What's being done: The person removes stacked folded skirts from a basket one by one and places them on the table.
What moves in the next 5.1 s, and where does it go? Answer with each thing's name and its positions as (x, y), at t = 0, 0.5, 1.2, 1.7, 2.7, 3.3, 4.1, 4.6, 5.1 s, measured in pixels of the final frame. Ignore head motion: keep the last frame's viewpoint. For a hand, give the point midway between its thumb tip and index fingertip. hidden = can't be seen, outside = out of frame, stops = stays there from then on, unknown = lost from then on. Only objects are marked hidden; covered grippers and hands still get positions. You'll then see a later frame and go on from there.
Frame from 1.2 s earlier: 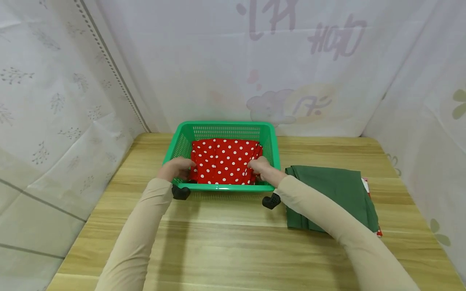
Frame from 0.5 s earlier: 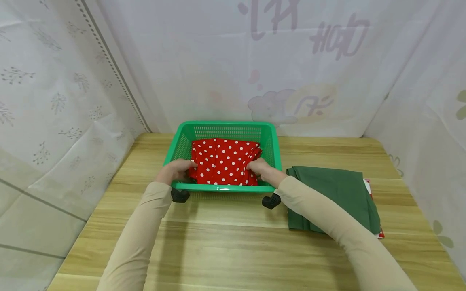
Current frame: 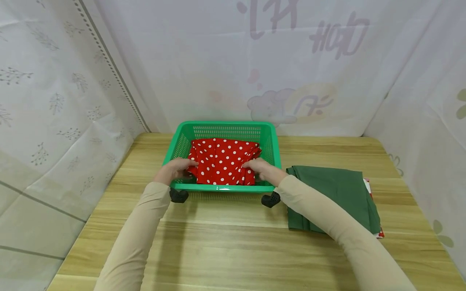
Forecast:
red polka dot skirt: (224, 162) (224, 162) (227, 153) (236, 149) (278, 157) (306, 166) (333, 189) (334, 198) (333, 200)
left hand: (190, 165) (190, 163) (191, 151) (198, 146) (238, 151) (266, 161) (296, 185) (299, 195) (293, 198)
right hand: (239, 166) (243, 160) (247, 147) (257, 143) (301, 154) (331, 167) (360, 193) (360, 201) unknown

